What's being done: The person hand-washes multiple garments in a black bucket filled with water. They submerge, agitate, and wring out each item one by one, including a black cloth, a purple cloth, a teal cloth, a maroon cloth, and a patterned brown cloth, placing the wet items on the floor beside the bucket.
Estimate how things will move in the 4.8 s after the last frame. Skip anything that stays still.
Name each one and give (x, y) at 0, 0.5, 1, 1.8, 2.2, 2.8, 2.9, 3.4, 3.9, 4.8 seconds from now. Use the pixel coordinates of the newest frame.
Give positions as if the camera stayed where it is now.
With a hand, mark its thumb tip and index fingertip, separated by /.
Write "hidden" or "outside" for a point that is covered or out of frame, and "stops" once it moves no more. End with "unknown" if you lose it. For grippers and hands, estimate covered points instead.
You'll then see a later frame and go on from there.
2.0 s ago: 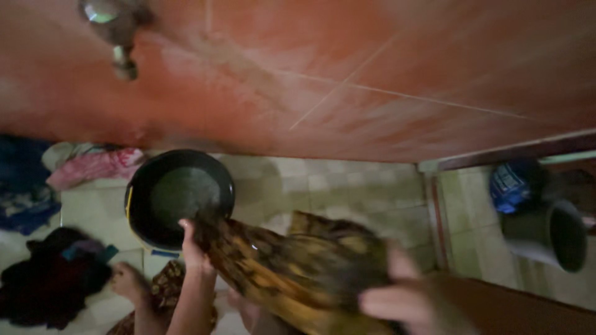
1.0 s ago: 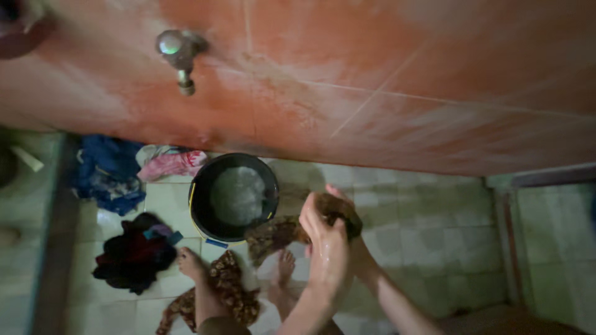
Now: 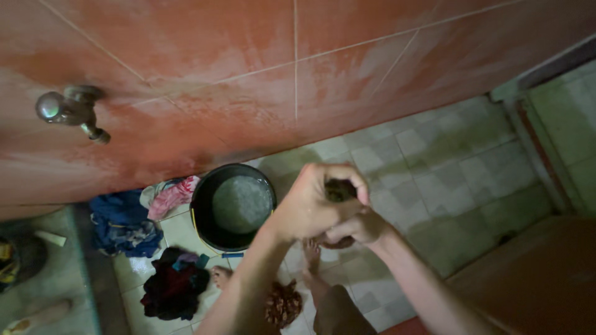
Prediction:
brown and yellow patterned cloth: (339, 200) (344, 180) (357, 143) (337, 137) (355, 136) (370, 161) (361, 143) (374, 156) (432, 158) (405, 181)
left hand: (357, 208)/(363, 201) (327, 236)/(334, 196) (351, 188)/(334, 185) (360, 168)/(358, 167) (338, 233)/(352, 214) (364, 181)/(347, 176) (370, 165)/(355, 170) (419, 158)/(406, 165) (413, 231)/(417, 196) (389, 223)/(376, 218)
right hand: (329, 233)/(324, 216) (344, 198)/(335, 195) (334, 129)/(343, 140) (335, 206)/(335, 190) (346, 179)/(349, 178) (365, 143)/(367, 154) (342, 192)/(362, 162) (356, 200)/(364, 203) (420, 170)/(418, 165) (411, 151)/(414, 165)

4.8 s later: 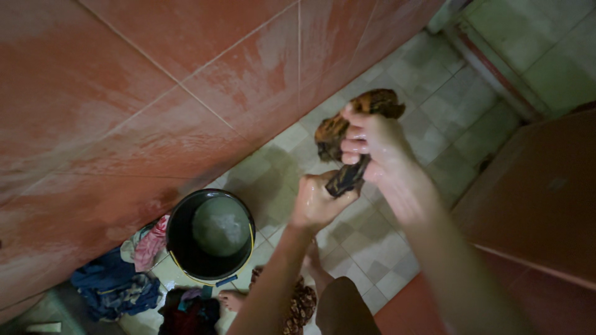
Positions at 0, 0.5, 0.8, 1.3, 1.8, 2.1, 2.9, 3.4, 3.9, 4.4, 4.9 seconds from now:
brown and yellow patterned cloth: (354, 140) (378, 127) (387, 123) (393, 123) (377, 122) (320, 174) (275, 298) outside outside outside outside
left hand: (355, 188)/(343, 188) (337, 185)/(333, 184) (326, 183)/(323, 185) (329, 180)/(334, 170) (323, 202)/(304, 171) (290, 223)/(253, 185) outside outside outside outside outside
right hand: (347, 106)/(355, 120) (378, 72)/(379, 83) (400, 56)/(406, 70) (410, 54)/(411, 68) (342, 78)/(361, 98) (302, 203)/(312, 186) outside outside outside (294, 305)/(292, 304) (269, 287)/(266, 285)

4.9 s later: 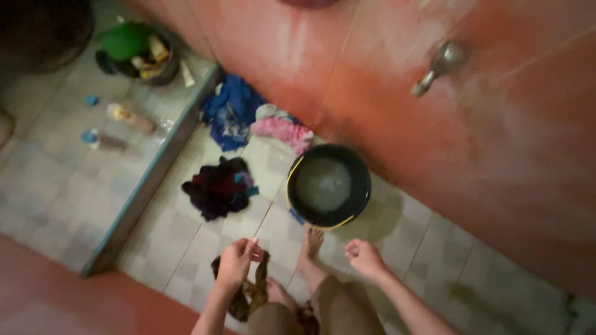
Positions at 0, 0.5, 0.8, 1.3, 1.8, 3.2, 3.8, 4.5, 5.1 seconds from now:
black bucket with yellow handle: (329, 186) (329, 186) (329, 186) (329, 186) (329, 186) (329, 198) (331, 191) (330, 182) (356, 180)
left hand: (255, 240)/(258, 248) (260, 207)/(258, 212) (264, 189)/(261, 193) (267, 181)/(262, 180) (278, 172)/(269, 170) (331, 178)/(333, 166) (356, 192)/(363, 180) (369, 202)/(378, 185) (328, 169)/(325, 153)
right hand: (349, 253)/(347, 248) (354, 228)/(349, 222) (348, 217)/(346, 214) (334, 215)/(341, 222) (318, 212)/(331, 223) (312, 224)/(310, 222) (308, 228)/(307, 225) (303, 223)/(301, 226) (335, 212)/(334, 213)

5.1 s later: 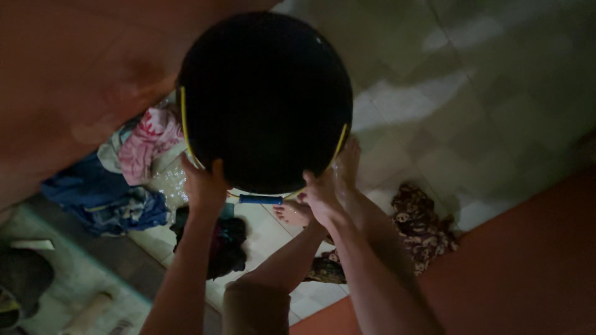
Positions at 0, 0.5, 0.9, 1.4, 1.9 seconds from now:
black bucket with yellow handle: (265, 107) (239, 133) (210, 134) stops
left hand: (221, 162)/(192, 154) (245, 210)/(241, 215) (213, 254)/(221, 242) outside outside
right hand: (307, 173)/(310, 168) (294, 178)/(302, 173) (298, 195)/(298, 191) unknown

